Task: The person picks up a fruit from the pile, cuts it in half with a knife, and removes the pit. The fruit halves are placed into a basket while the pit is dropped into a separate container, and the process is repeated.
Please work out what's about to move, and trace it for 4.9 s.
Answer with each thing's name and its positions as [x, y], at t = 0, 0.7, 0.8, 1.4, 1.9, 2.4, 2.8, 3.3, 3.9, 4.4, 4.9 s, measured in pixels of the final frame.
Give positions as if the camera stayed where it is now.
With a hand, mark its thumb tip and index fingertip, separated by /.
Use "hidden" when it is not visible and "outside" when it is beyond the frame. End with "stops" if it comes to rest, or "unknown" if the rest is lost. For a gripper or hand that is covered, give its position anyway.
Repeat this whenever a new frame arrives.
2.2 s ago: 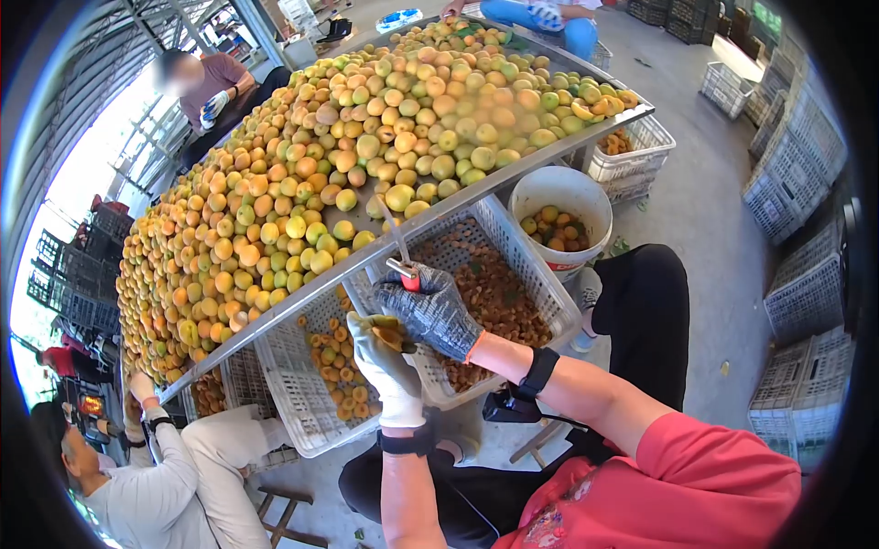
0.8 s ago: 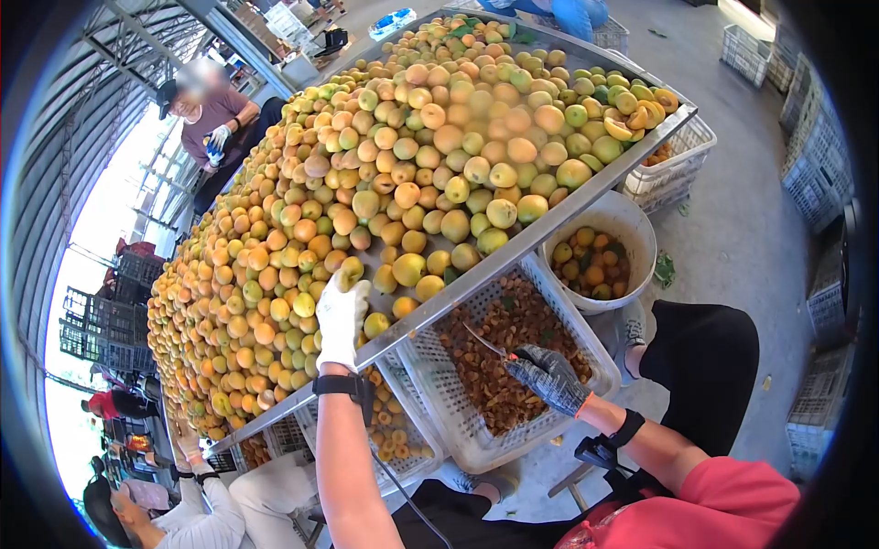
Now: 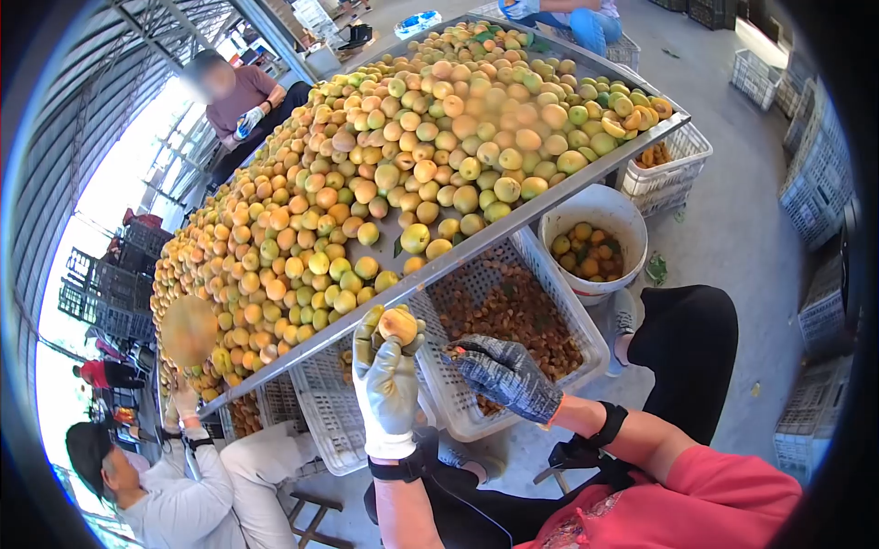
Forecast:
red-handled knife: [448, 349] [404, 393] [397, 390] [400, 385] [395, 398] [404, 398] [415, 403] [416, 351] [415, 323] [332, 368] [362, 377]
orange-yellow apricot: [398, 325] [372, 382] [364, 382] [360, 364] [365, 384] [365, 392] [355, 384] [411, 385] [375, 399] [314, 438] [372, 430]
left hand: [389, 340]/[378, 310] [370, 391]/[367, 367] [365, 392]/[360, 365] [352, 375]/[351, 347] [343, 390]/[364, 376] [346, 397]/[365, 374] [332, 388]/[362, 377] [406, 391]/[396, 369] [351, 386]/[387, 378] [289, 437]/[310, 416] [335, 419]/[359, 411]
right hand: [462, 358]/[449, 350] [417, 400]/[413, 409] [411, 397]/[407, 408] [410, 392]/[407, 402] [403, 410]/[401, 412] [409, 408]/[407, 410] [434, 423]/[432, 412] [411, 375]/[412, 372] [421, 339]/[410, 355] [323, 383]/[326, 380] [323, 387]/[329, 396]

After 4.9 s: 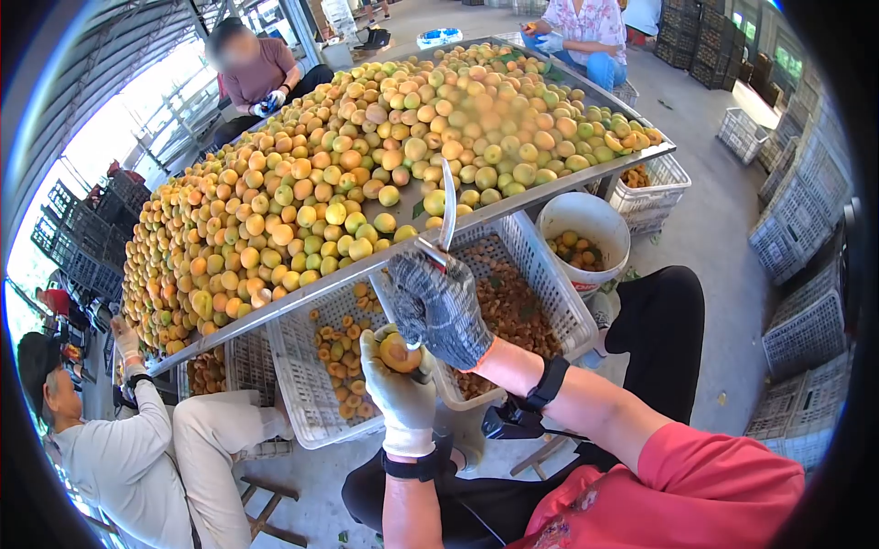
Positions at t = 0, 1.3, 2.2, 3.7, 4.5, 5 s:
red-handled knife: [442, 250] [464, 239] [533, 227] [477, 264] [444, 317] [440, 314]
orange-yellow apricot: [400, 353] [408, 340] [496, 292] hidden hidden hidden
orange-yellow apricot: hidden hidden hidden [445, 243] [412, 299] [409, 291]
left hand: [360, 339]/[390, 330] [416, 337]/[398, 324] [486, 280]/[489, 293] [420, 234]/[441, 228] [385, 291]/[407, 284] [403, 293]/[410, 279]
right hand: [397, 259]/[397, 273] [433, 240]/[443, 278] [515, 222]/[521, 244] [494, 273]/[481, 273] [454, 323]/[446, 334] [449, 323]/[448, 329]

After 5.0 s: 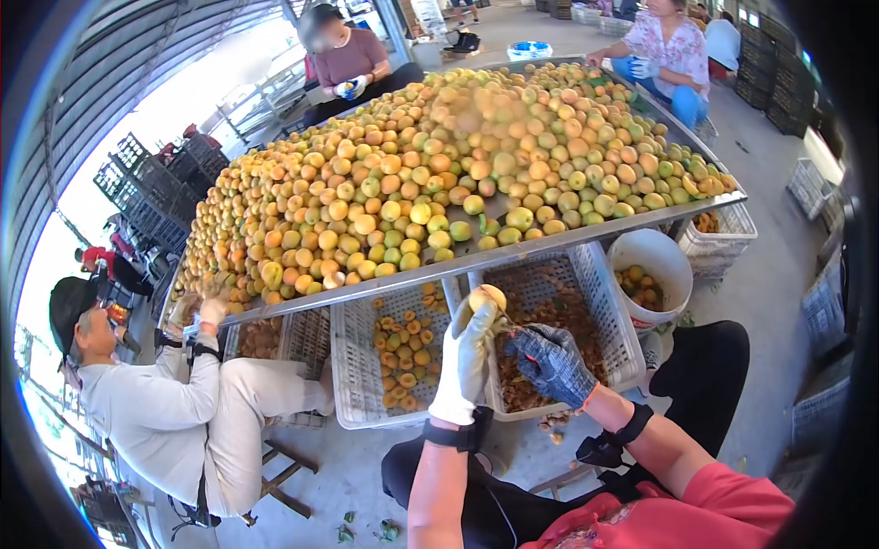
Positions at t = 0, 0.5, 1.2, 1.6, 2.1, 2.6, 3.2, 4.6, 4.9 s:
red-handled knife: [510, 328] [524, 319] [529, 319] [528, 330] [542, 285] [498, 311] [532, 285] [514, 310] [499, 327]
orange-yellow apricot: [486, 302] [505, 295] [511, 298] [503, 295] [530, 310] [506, 335] [512, 332] [470, 365] [466, 358]
left hand: [481, 304]/[489, 291] [497, 296]/[508, 282] [496, 293]/[515, 287] [483, 289]/[509, 291] [531, 312]/[528, 299] [496, 322]/[512, 317] [492, 324]/[512, 324] [463, 352]/[475, 344] [481, 359]/[478, 344]
right hand: [516, 338]/[513, 344] [527, 322]/[519, 333] [527, 327]/[520, 331] [536, 344]/[534, 347] [534, 296]/[533, 298] [508, 326]/[526, 313] [522, 300]/[518, 295] [499, 364]/[496, 322] [491, 354]/[499, 325]

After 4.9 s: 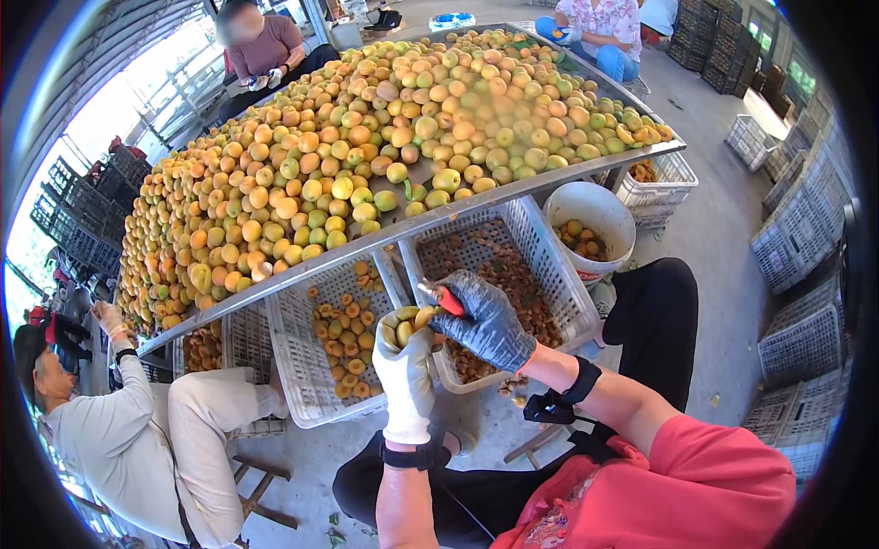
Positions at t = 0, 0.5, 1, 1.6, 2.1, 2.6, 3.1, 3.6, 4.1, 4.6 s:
red-handled knife: [437, 292] [458, 274] [542, 215] [547, 217] [538, 232] [556, 209] [534, 227] [498, 262] [483, 282] [521, 272]
orange-yellow apricot: [407, 331] [312, 346] [465, 308] [480, 295] [479, 293] [480, 283] [485, 287] [479, 275] [480, 300] hidden
left hand: [423, 329]/[417, 313] [321, 335]/[309, 339] [432, 287]/[470, 283] [451, 276]/[480, 273] [455, 274]/[479, 279] [459, 266]/[481, 265] [466, 268]/[483, 273] [473, 262]/[471, 249] [464, 279]/[481, 270] [350, 273]/[324, 270]
right hand: [433, 323]/[437, 290] [452, 295]/[471, 280] [515, 223]/[513, 237] [519, 214]/[516, 218] [518, 218]/[522, 240] [527, 205]/[528, 223] [511, 214]/[515, 236] [490, 288]/[490, 259] [489, 294]/[493, 281] [515, 292]/[517, 295]

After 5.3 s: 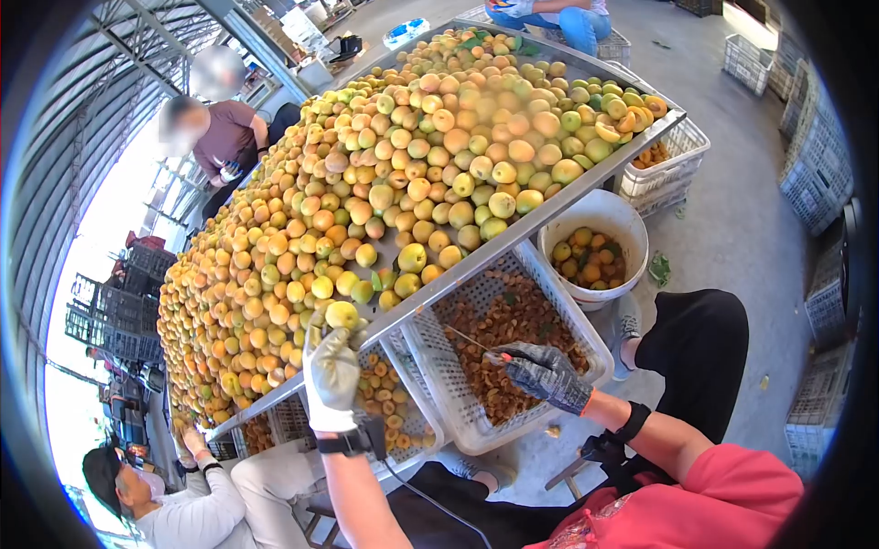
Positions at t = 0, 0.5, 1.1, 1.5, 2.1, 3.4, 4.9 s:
red-handled knife: [493, 351] [442, 418] [428, 434] [414, 414] [428, 406] [435, 397] [396, 378]
yellow-green apricot: [341, 316] [394, 395] [383, 412] [379, 398] [396, 393] [403, 390] [377, 394]
left hand: [338, 329]/[332, 304] [384, 422]/[384, 390] [373, 435]/[376, 409] [377, 417]/[374, 394] [377, 402]/[396, 391] [375, 398]/[404, 386] [375, 417]/[381, 396]
right hand: [509, 362]/[497, 360] [456, 435]/[453, 414] [443, 448]/[439, 433] [422, 429]/[426, 434] [429, 415]/[426, 415] [440, 413]/[444, 398] [384, 406]/[399, 394]

